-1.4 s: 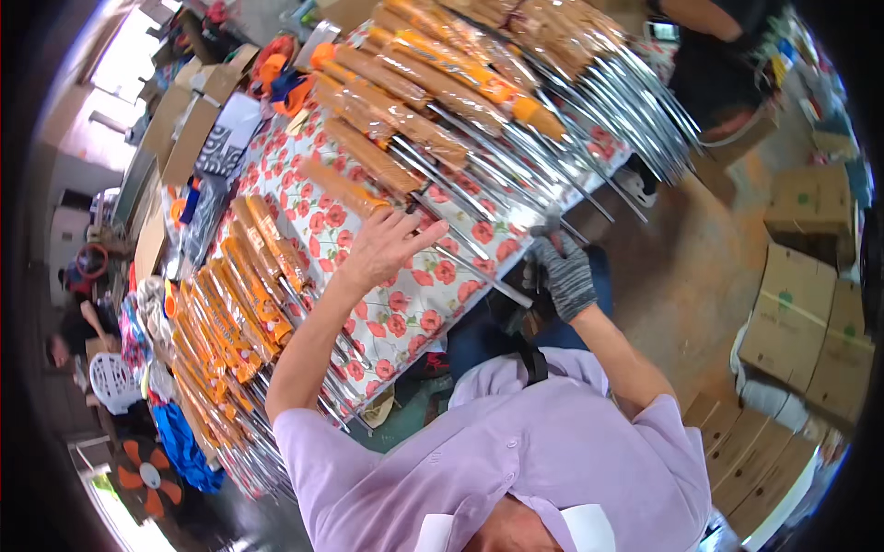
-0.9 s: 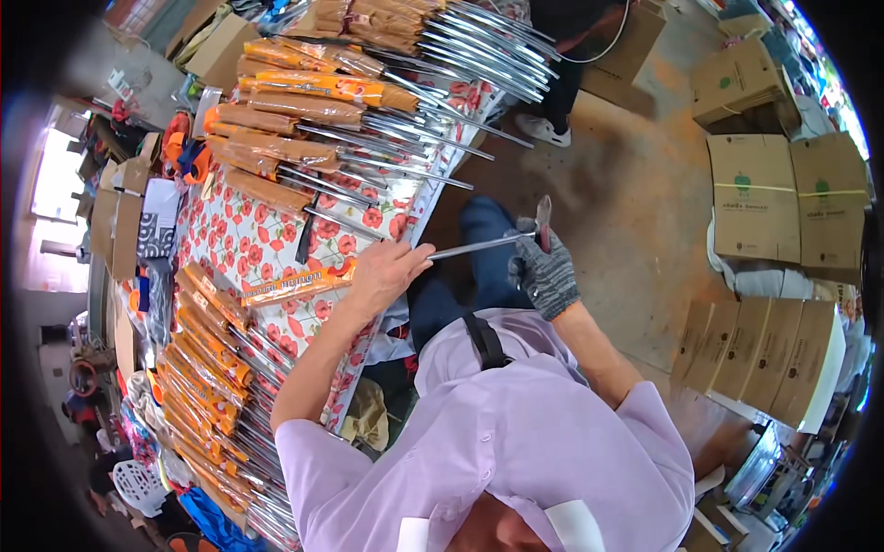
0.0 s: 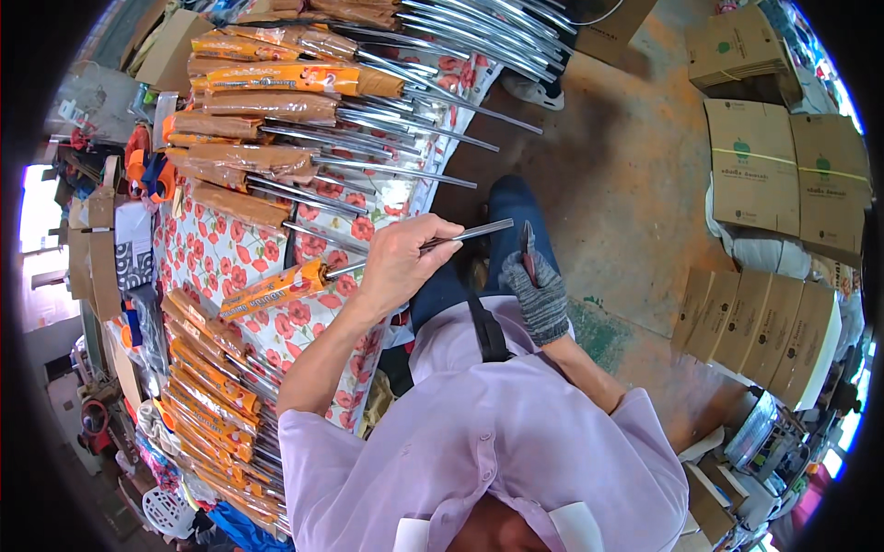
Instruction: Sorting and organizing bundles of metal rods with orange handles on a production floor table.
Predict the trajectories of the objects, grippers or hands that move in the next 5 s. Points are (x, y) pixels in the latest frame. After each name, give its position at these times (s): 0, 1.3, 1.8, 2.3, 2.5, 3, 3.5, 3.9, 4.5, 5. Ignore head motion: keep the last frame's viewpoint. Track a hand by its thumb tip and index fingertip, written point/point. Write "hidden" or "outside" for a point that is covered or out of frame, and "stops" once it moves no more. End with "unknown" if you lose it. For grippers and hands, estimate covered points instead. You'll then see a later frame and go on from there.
red-handled cutting pliers: (529, 251) (528, 279) (524, 282) (481, 276) (475, 269) (516, 242) (529, 233) (511, 273) (501, 279) (500, 277)
metal rod with orange sleeve: (362, 265) (381, 281) (300, 322) (268, 358) stops
metal rod with orange sleeve: (286, 224) (286, 224) (286, 224) (291, 219) (328, 251) (367, 269) (357, 263) (353, 278) stops
left hand: (456, 248)/(455, 231) (483, 277)/(487, 261) (397, 362)/(396, 353) (343, 237)/(340, 224) (389, 253)/(388, 240) (424, 262)/(434, 247) (356, 266)/(362, 239) (419, 267)/(425, 255) (430, 273)/(434, 260) (434, 273)/(433, 261)
right hand: (501, 273)/(507, 260) (503, 280)/(507, 268) (502, 292)/(499, 266) (461, 286)/(457, 259) (459, 283)/(456, 256) (460, 253)/(458, 239) (478, 240)/(475, 223) (483, 277)/(492, 246) (474, 283)/(484, 247) (474, 284)/(481, 250)

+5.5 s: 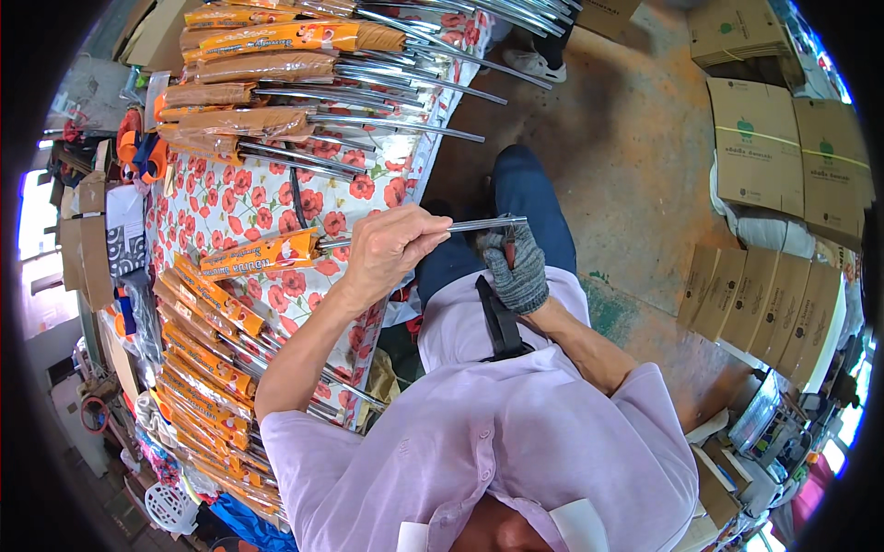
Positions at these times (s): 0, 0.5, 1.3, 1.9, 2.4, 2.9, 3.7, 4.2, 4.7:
red-handled cutting pliers: (510, 246) (496, 251) (475, 249) (494, 228) (496, 237) (490, 246) (495, 254) (477, 258) (487, 240)
metal rod with orange sleeve: (359, 239) (335, 250) (260, 338) (264, 328) stops
metal rod with orange sleeve: (240, 153) (240, 153) (240, 153) (300, 196) (335, 227) (350, 257) (348, 259) (262, 353) (257, 342)
metal rod with orange sleeve: (249, 145) (249, 145) (249, 145) (293, 170) (328, 218) (334, 220) (334, 220) (334, 220) (337, 227)
left hand: (438, 237)/(443, 222) (426, 240)/(429, 227) (324, 368)/(324, 359) (369, 196)/(385, 174) (432, 217)/(448, 191) (441, 241)/(455, 218) (443, 247)/(460, 222) (334, 391)/(331, 361) (446, 215)/(449, 199)
right hand: (483, 250)/(489, 232) (478, 252)/(484, 235) (462, 265)/(456, 237) (472, 245)/(472, 219) (474, 250)/(481, 220) (466, 256)/(478, 219) (470, 263)/(479, 247) (462, 276)/(463, 251) (465, 254)/(472, 229)

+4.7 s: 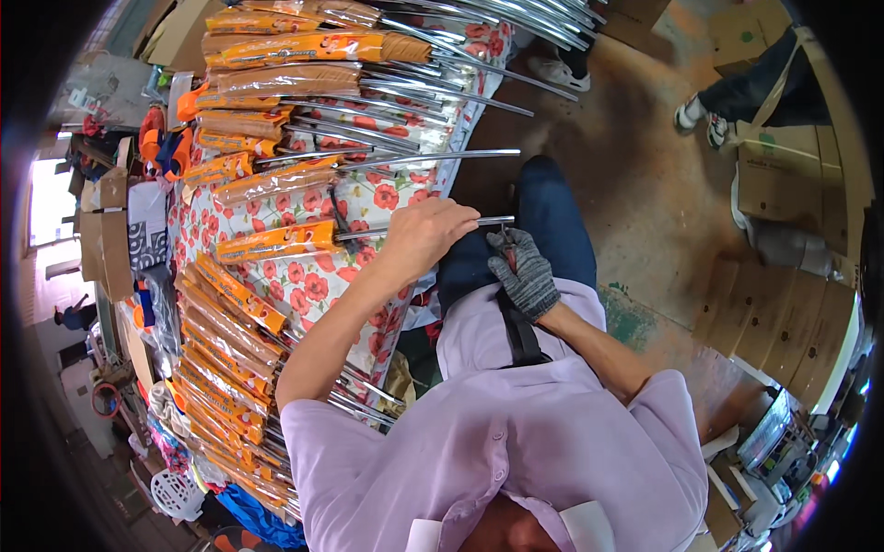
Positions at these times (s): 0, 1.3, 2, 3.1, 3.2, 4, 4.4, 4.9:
red-handled cutting pliers: (510, 251) (505, 252) (509, 252) (520, 260) (523, 263) (511, 233) (533, 231) (533, 241)
metal rod with orange sleeve: (362, 235) (364, 241) (365, 242) (357, 252) (348, 254) (288, 328) stops
metal rod with orange sleeve: (359, 164) (359, 164) (359, 164) (359, 164) (359, 164) (359, 164) (368, 173) (384, 230)
left hand: (471, 228)/(474, 212) (468, 233)/(467, 229) (470, 238)/(471, 229) (438, 253)/(457, 230) (437, 260)/(462, 240) (339, 304)/(335, 270) (453, 182)/(462, 163) (466, 226)/(476, 210)
right hand: (488, 265)/(495, 239) (481, 254)/(490, 223) (484, 253)/(491, 220) (487, 265)/(491, 245) (491, 267)/(494, 244) (489, 249)/(497, 225) (511, 241)/(515, 217) (509, 246)/(515, 221)

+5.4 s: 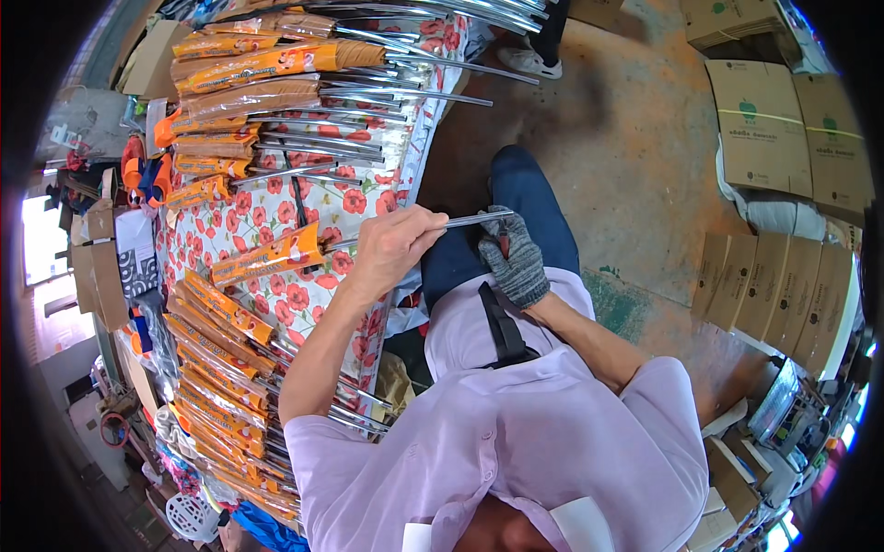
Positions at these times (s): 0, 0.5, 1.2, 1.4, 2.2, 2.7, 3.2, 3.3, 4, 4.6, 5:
red-handled cutting pliers: (503, 240) (504, 242) (531, 250) (521, 236) (485, 235) (487, 238) (488, 243) (488, 241) (489, 240) (499, 257) (490, 233)
metal rod with orange sleeve: (356, 240) (356, 242) (309, 298) (303, 318) (303, 318) (303, 318) (303, 318) (303, 318) (303, 318) (303, 318) hidden
metal rod with orange sleeve: (242, 181) (242, 181) (242, 181) (242, 181) (341, 227) (340, 228) (342, 229) (342, 229) (344, 230) (304, 285) (275, 308)
left hand: (440, 229)/(439, 218) (440, 233)/(442, 220) (387, 301)/(386, 284) (318, 210)/(315, 189) (413, 225)/(428, 206) stops
right hand: (480, 246)/(484, 215) (479, 246)/(485, 222) (510, 262)/(505, 235) (499, 248)/(499, 224) (463, 240)/(467, 207) (467, 240)/(468, 213) (469, 240)/(471, 220) (466, 243)/(472, 221) (466, 242)/(474, 221) (482, 265)/(479, 238) (471, 248)/(469, 223)

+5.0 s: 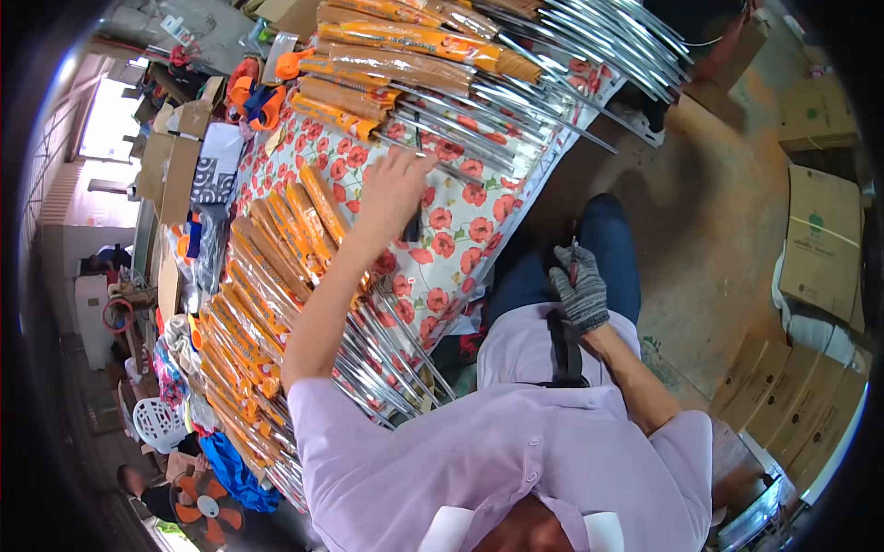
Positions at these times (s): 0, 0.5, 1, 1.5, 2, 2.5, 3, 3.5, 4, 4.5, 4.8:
red-handled cutting pliers: (575, 266) (582, 263) (588, 267) (591, 264) (590, 268) (593, 279) (579, 272) (591, 262) stops
metal rod with orange sleeve: (381, 137) (471, 193) (486, 201) (478, 201) (478, 202) (389, 281) (379, 283) stops
metal rod with orange sleeve: (394, 115) (394, 115) (394, 115) (394, 115) (394, 115) (394, 115) (385, 131) (478, 197) stops
left hand: (423, 190)/(432, 169) (508, 208)/(520, 199) (530, 218)/(539, 210) (529, 221)/(535, 213) (529, 225)/(537, 217) (437, 336)/(444, 326) (425, 174)/(431, 154) (529, 215)/(535, 205) stops
right hand: (554, 274)/(559, 251) (561, 264)/(572, 240) (570, 264)/(579, 240) (570, 259)/(586, 234) (568, 264)/(578, 254) (576, 281)/(579, 258) (561, 275)/(566, 249) (571, 261)/(581, 236) stops

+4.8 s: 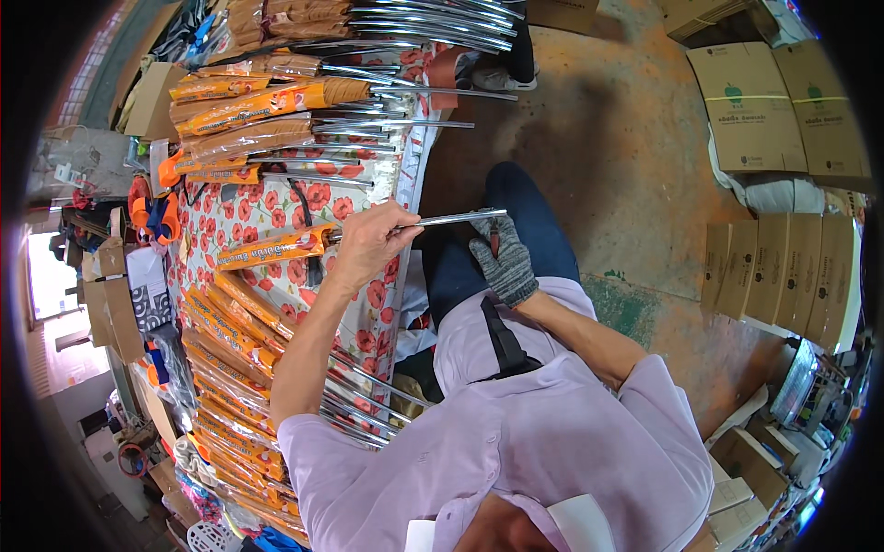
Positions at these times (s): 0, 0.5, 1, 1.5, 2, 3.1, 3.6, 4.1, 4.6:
red-handled cutting pliers: (493, 240) (494, 239) (492, 236) (498, 240) (511, 248) (249, 280) (234, 318) (231, 338) (281, 272)
metal rod with orange sleeve: (355, 232) (354, 233) (354, 233) (356, 232) (305, 311) (310, 353) (303, 380) (269, 374) (280, 368)
left hand: (415, 232)/(411, 220) (420, 228)/(418, 218) (420, 228)/(423, 212) (425, 228)/(429, 214) (398, 344)/(413, 330) (303, 356)/(272, 375) (298, 379)/(266, 394) (280, 377)/(260, 374) (270, 327)/(261, 325)
right hand: (474, 244)/(476, 218) (471, 241)/(475, 212) (472, 238)/(478, 208) (477, 242)/(477, 220) (487, 258)/(482, 234) (264, 303)/(251, 284) (251, 325)/(236, 320) (245, 346)/(238, 344) (290, 286)/(280, 272)

